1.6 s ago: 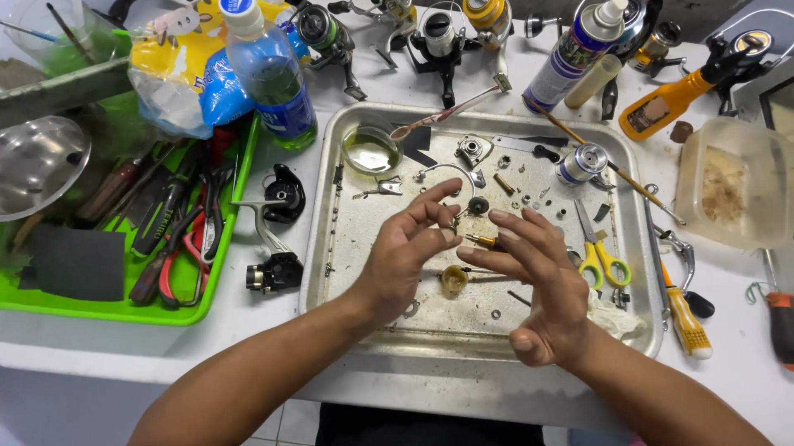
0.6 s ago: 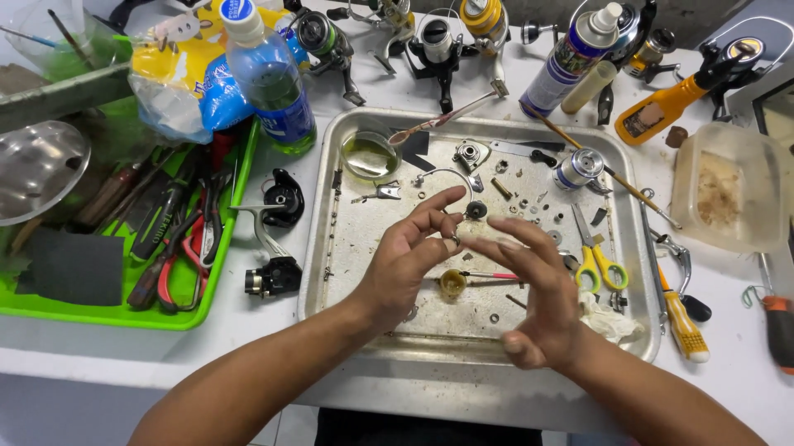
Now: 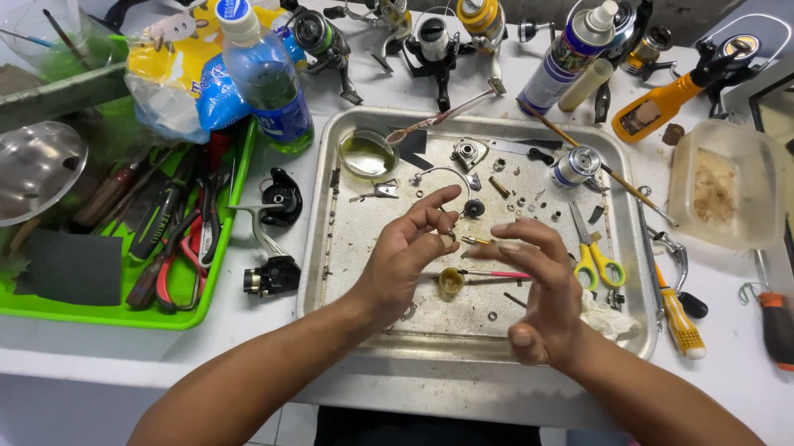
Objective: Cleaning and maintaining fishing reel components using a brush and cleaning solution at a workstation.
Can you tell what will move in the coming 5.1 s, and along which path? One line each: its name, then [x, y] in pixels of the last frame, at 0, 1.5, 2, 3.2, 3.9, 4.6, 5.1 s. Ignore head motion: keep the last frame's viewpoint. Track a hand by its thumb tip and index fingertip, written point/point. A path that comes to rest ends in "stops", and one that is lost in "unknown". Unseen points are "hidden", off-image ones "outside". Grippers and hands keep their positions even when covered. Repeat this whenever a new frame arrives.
small metal ball bearing: [452, 232] [450, 232] [457, 249] [450, 232] [461, 244] [487, 267] [486, 280]
left hand: [448, 242]/[452, 241] [443, 240]/[445, 237] [452, 260]/[475, 241] [444, 236]/[447, 236] [461, 254]/[460, 251] [476, 265]/[499, 261] [478, 284]/[493, 274]
right hand: [516, 330]/[506, 256] [522, 337]/[502, 246] [476, 345]/[472, 239] [484, 350]/[485, 244] [469, 262]/[483, 225] [483, 273]/[492, 256] [476, 288]/[487, 268]

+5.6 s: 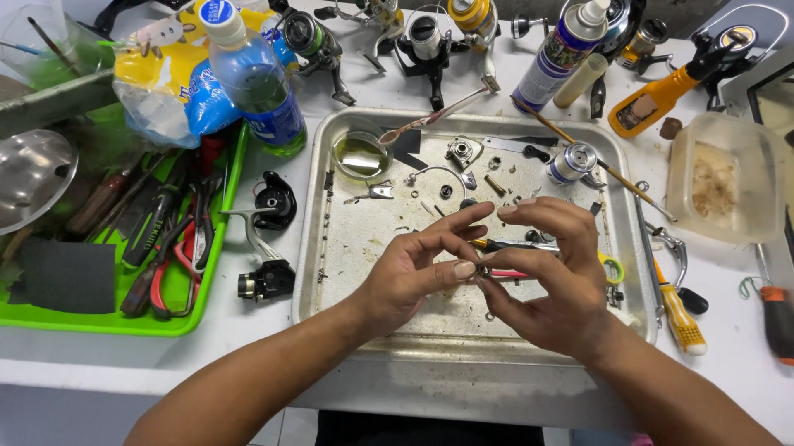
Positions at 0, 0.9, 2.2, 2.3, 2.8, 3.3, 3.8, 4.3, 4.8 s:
small metal ball bearing: [481, 269] [456, 258] [417, 211] [429, 221] [422, 272] [424, 280] [424, 282] [426, 284] [429, 287]
pink-handled paintbrush: [507, 274] [507, 274] [501, 249] [489, 242] [469, 251] [467, 259] [465, 264] stops
left hand: [470, 272]/[478, 264] [451, 270]/[465, 262] [410, 219]/[425, 210] [423, 227]/[431, 220] [420, 275]/[422, 269] [422, 289]/[422, 284] [424, 287]/[423, 285] [425, 290]/[427, 287] [424, 294]/[428, 290]
right hand: [476, 270]/[485, 261] [521, 234]/[526, 240] [492, 267]/[481, 263] [479, 260]/[469, 255] [461, 265]/[457, 262] [462, 273]/[456, 264] [460, 275]/[458, 274] [459, 276]/[456, 273] [457, 281]/[452, 277]

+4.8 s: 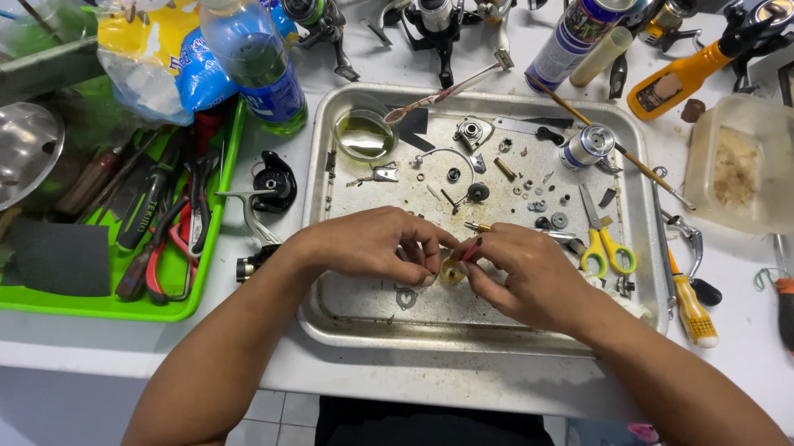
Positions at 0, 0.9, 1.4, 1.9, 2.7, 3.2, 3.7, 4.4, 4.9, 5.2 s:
small metal ball bearing: [435, 275] [437, 277] [437, 277] [436, 276] [436, 276] [451, 243] [473, 258] [474, 260] [472, 256] [472, 253]
pink-handled paintbrush: [470, 251] [473, 256] [472, 255] [474, 252] [473, 250] [570, 227] [603, 281] [595, 291] [586, 308] [577, 321]
left hand: [430, 282]/[434, 278] [432, 285]/[439, 280] [431, 285]/[438, 280] [431, 285]/[439, 280] [429, 283]/[437, 278] [448, 252]/[465, 246] [467, 266]/[488, 259] [469, 268]/[486, 260] [467, 264]/[483, 257] [465, 263]/[480, 256]
right hand: [464, 268]/[459, 264] [465, 268]/[456, 258] [466, 268]/[457, 259] [465, 265]/[460, 257] [464, 263]/[462, 257] [563, 237]/[548, 221] [573, 281]/[559, 265] [565, 290]/[545, 274] [552, 297]/[538, 286] [552, 303]/[529, 297]

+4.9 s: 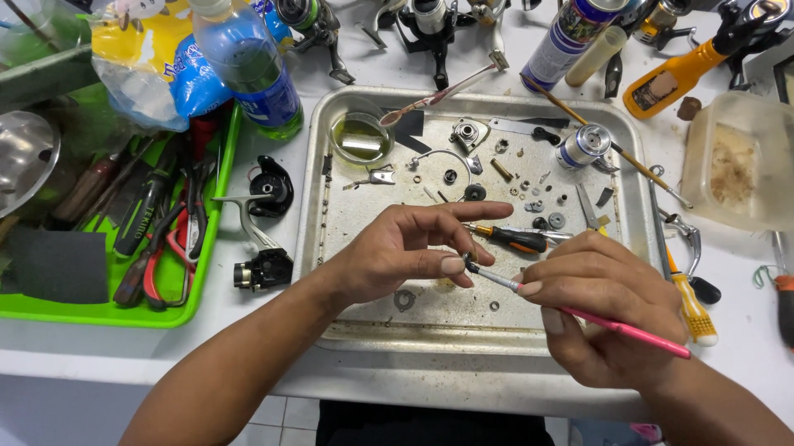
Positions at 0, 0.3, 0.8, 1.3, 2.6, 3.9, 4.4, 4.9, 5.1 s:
pink-handled paintbrush: [578, 312] [569, 325] [575, 329] [580, 323] [584, 288] [582, 313] [559, 341] [513, 338] [528, 350]
left hand: [461, 268]/[478, 260] [459, 266]/[474, 259] [458, 264]/[474, 259] [465, 272]/[483, 264] [459, 276]/[477, 265] [459, 273]/[475, 263] [455, 258]/[473, 254] [450, 252]/[468, 249] [449, 253]/[466, 249]
right hand: [547, 300]/[532, 289] [546, 307]/[523, 300] [553, 311]/[529, 304] [553, 304]/[534, 294] [555, 286]/[540, 273] [551, 305]/[542, 287] [534, 321]/[522, 305] [490, 322]/[488, 322] [514, 340]/[501, 330]

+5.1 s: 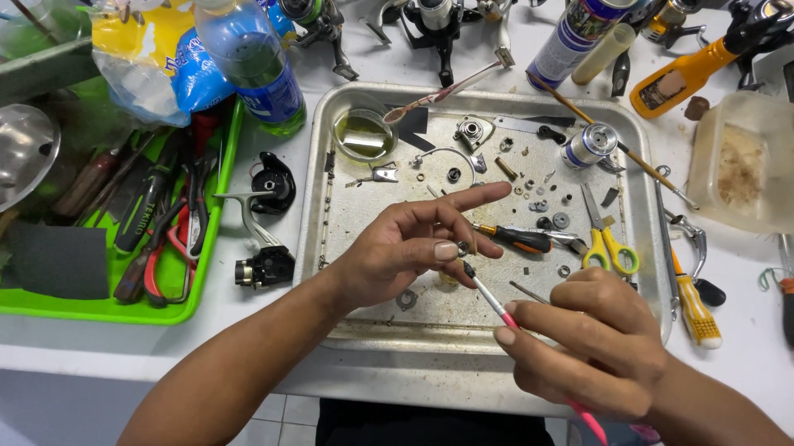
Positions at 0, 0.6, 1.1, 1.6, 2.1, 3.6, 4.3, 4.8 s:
small metal ball bearing: [462, 249] [467, 254] [468, 257] [469, 257] [469, 260] [473, 265] [429, 205] [432, 202]
pink-handled paintbrush: [535, 353] [575, 328] [573, 329] [574, 338] [570, 333] [585, 327] [522, 275] [509, 285]
left hand: [454, 253]/[472, 250] [460, 264]/[479, 251] [461, 264]/[478, 254] [463, 264]/[478, 255] [463, 266]/[476, 259] [467, 272]/[477, 266] [426, 212]/[434, 203] [420, 211]/[436, 205]
right hand: [520, 343]/[506, 332] [548, 319]/[536, 299] [550, 313]/[537, 295] [548, 325]/[530, 304] [545, 315]/[526, 300] [552, 306]/[530, 302] [546, 279]/[496, 261] [509, 288]/[507, 286]

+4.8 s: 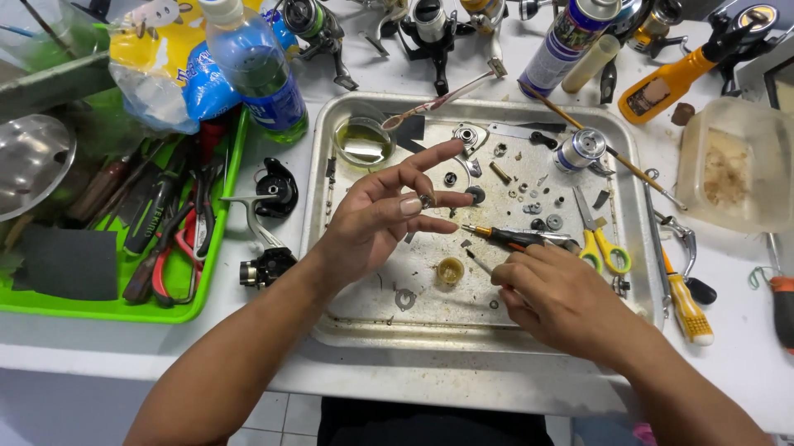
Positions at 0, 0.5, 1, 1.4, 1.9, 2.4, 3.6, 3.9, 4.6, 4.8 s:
small metal ball bearing: [426, 199] [429, 204] [442, 217] [460, 243] [454, 245] [456, 242] [460, 249] [451, 234] stops
left hand: [415, 208]/[430, 203] [418, 211]/[435, 205] [435, 221]/[447, 220] [447, 248]/[467, 237] [450, 250]/[449, 241] [452, 246]/[448, 240] [460, 257]/[456, 248] [452, 245]/[447, 234] stops
right hand: [503, 286]/[501, 284] [497, 294]/[496, 286] [501, 271]/[514, 244] [451, 245]/[458, 225] [448, 240]/[450, 229] [455, 238]/[460, 222] [487, 241]/[494, 241] [570, 254]/[575, 239] [601, 313]/[613, 316] [600, 321]/[606, 308]

